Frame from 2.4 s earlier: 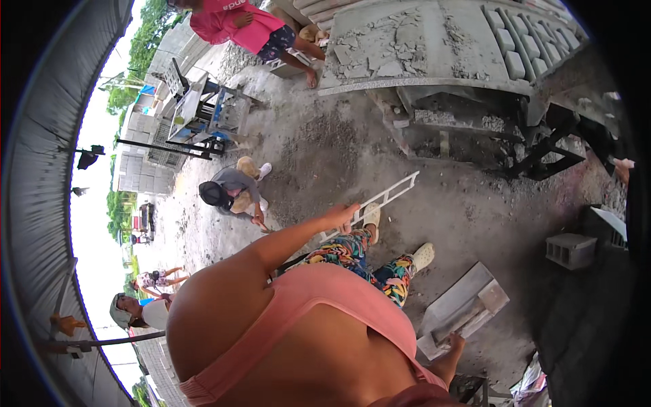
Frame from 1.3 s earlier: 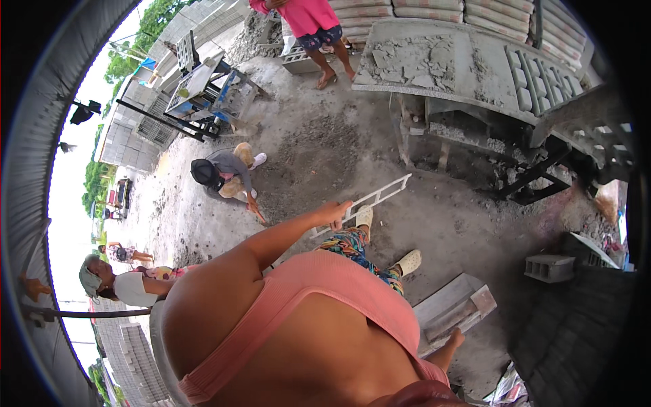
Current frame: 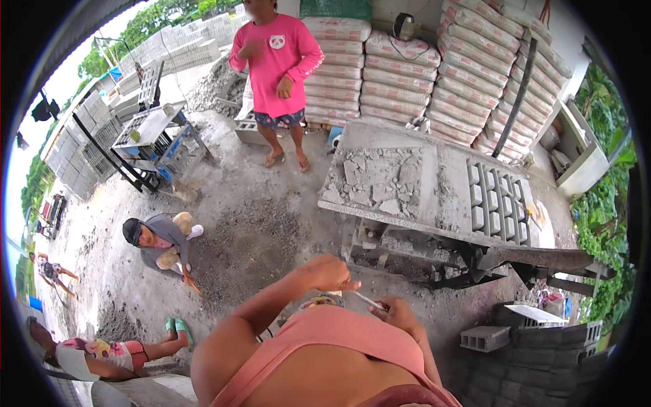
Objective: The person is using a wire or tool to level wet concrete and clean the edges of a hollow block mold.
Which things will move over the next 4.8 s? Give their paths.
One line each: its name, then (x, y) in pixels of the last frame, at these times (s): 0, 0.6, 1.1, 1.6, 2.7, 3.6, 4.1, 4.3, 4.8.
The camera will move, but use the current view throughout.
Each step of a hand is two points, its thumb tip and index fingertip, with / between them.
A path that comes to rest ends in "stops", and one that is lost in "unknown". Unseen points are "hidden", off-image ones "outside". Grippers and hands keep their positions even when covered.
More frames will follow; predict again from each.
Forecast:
white ladder-shaped metal frame: (361, 297) (373, 249) (370, 249) (378, 257) (367, 289) (359, 247) (337, 250) (340, 252) (355, 255)
left hand: (359, 286)/(333, 286) (364, 236)/(343, 242) (357, 232)/(339, 244) (361, 239)/(342, 252) (283, 237)/(310, 259) (255, 215)/(274, 235) (224, 224)/(234, 242) (231, 224)/(241, 244) (270, 218)/(273, 240)
right hand: (371, 310)/(375, 301) (397, 260)/(400, 254) (394, 254)/(397, 248) (415, 268)/(415, 261) (437, 287)/(431, 287) (449, 247)/(443, 246) (427, 258)/(413, 249) (429, 259)/(411, 253) (439, 255)/(427, 267)

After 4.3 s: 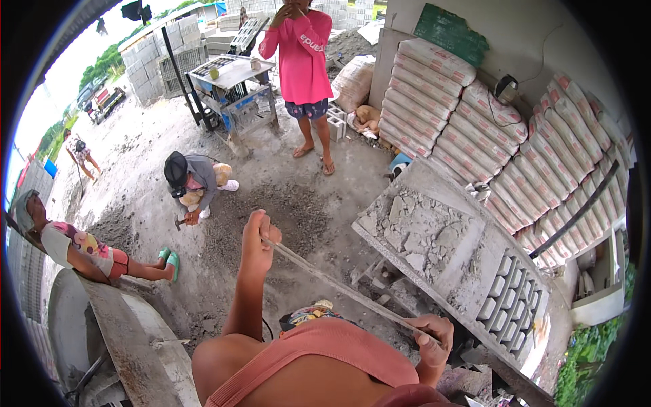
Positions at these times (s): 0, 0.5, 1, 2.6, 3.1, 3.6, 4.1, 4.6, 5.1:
white ladder-shaped metal frame: (346, 290) (358, 297) (348, 283) (364, 325) (332, 287) (292, 227) (299, 214) (321, 204) (326, 208)
left hand: (259, 210)/(259, 233) (299, 223)/(290, 245) (274, 214)/(274, 237) (324, 250)/(313, 269) (289, 219)/(281, 235) (259, 173)/(256, 185) (261, 165)/(257, 177) (284, 151)/(276, 164) (287, 155)/(279, 171)
right hand: (420, 340)/(408, 321) (432, 333)/(416, 337) (418, 329)/(412, 323) (411, 362)/(405, 371) (386, 326)/(384, 338) (342, 263)/(341, 279) (349, 245)/(350, 263) (374, 240)/(374, 256) (377, 242)/(377, 257)

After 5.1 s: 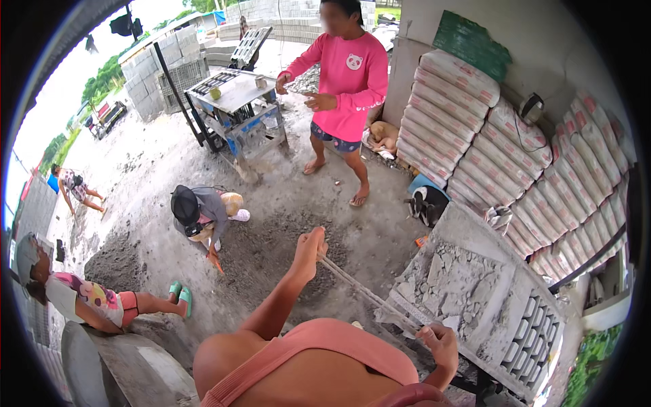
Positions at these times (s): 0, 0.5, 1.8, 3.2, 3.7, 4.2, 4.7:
white ladder-shaped metal frame: (370, 295) (365, 298) (395, 301) (335, 304) (399, 246) (453, 245) (477, 260)
left hand: (321, 228)/(313, 249) (316, 230)/(308, 249) (353, 228)/(347, 250) (290, 228)/(284, 246) (346, 174)/(339, 189) (430, 175)/(419, 185) (505, 217)/(495, 216)
right hand: (423, 327)/(420, 337) (418, 334)/(416, 340) (443, 336)/(435, 342) (379, 345)/(377, 349) (454, 277)/(441, 281) (483, 300)/(475, 294) (462, 319)/(455, 316)

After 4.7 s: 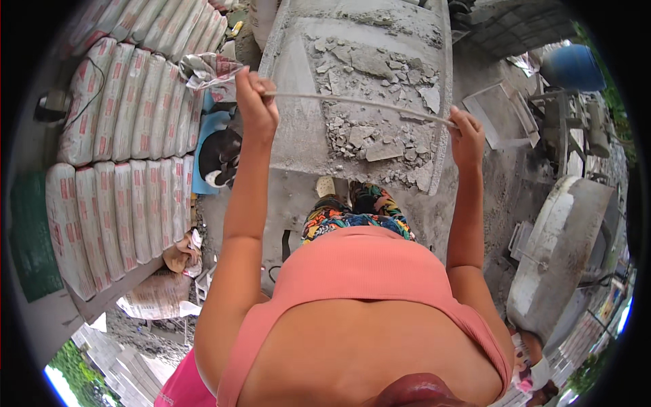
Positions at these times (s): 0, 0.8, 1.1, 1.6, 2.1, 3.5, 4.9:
white ladder-shaped metal frame: (361, 102) (367, 12) (377, 28) (374, 74) (367, 114) (343, 92) (347, 239)
left hand: (244, 68)/(251, 89) outside outside/(309, 8) (301, 34)/(301, 54) (285, 78)/(287, 95) (258, 47)/(260, 67) (312, 186)/(305, 203)
right hand: (455, 107)/(451, 117) (427, 18)/(424, 24) (442, 37)/(438, 41) (446, 89)/(440, 93) (444, 122)/(438, 125) (412, 110)/(422, 133) (393, 260)/(388, 267)

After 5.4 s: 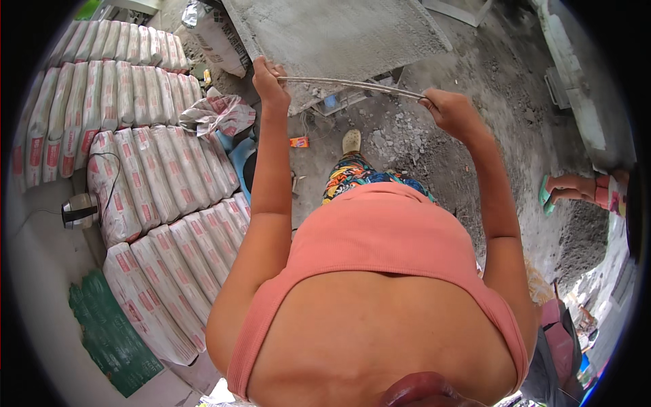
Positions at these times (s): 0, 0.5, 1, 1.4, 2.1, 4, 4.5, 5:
white ladder-shaped metal frame: (352, 83) (349, 54) (350, 53) (356, 56) (346, 41) outside outside (401, 31)
left hand: (260, 56)/(268, 74) (271, 28)/(280, 42) (278, 28)/(284, 43) (276, 31)/(286, 44) (252, 52)/(264, 61) outside/(322, 23) (324, 20)/(333, 49) (359, 20)/(357, 44)
right hand: (424, 101)/(432, 100) (416, 72)/(417, 70) (414, 77)/(416, 77) (439, 66)/(430, 75) (428, 17)/(425, 25) unknown

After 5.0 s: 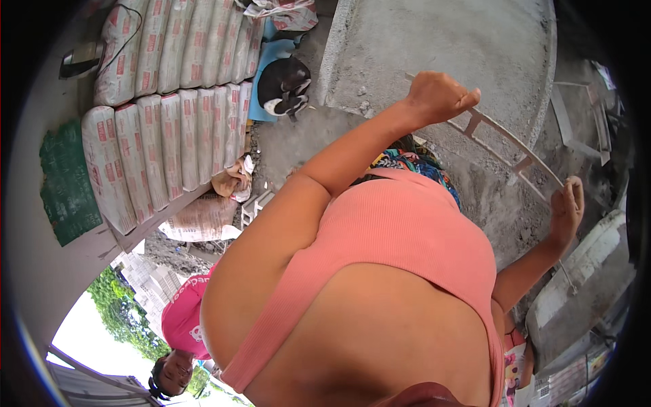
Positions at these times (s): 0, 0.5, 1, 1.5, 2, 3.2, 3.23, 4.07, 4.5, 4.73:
white ladder-shaped metal frame: (495, 140) (430, 134) (424, 115) (469, 115) (518, 142) (521, 122) (517, 116) (505, 110) stops
left hand: (477, 93)/(450, 102) (436, 72)/(416, 84) (443, 66)/(421, 73) (489, 78)/(466, 87) (518, 98)/(502, 115) (539, 103)/(529, 104) (534, 104)/(525, 105) (527, 99)/(519, 106) (529, 103)/(521, 107) (530, 110)/(522, 112)
right hand: (570, 185)/(567, 184) (505, 183)/(498, 179) (506, 157)/(498, 156) (545, 138)/(535, 137) (578, 161)/(563, 156) (550, 114)/(542, 116) (547, 114)/(536, 113) (543, 114)/(529, 108) (545, 116)/(531, 112) (548, 124)/(533, 116)

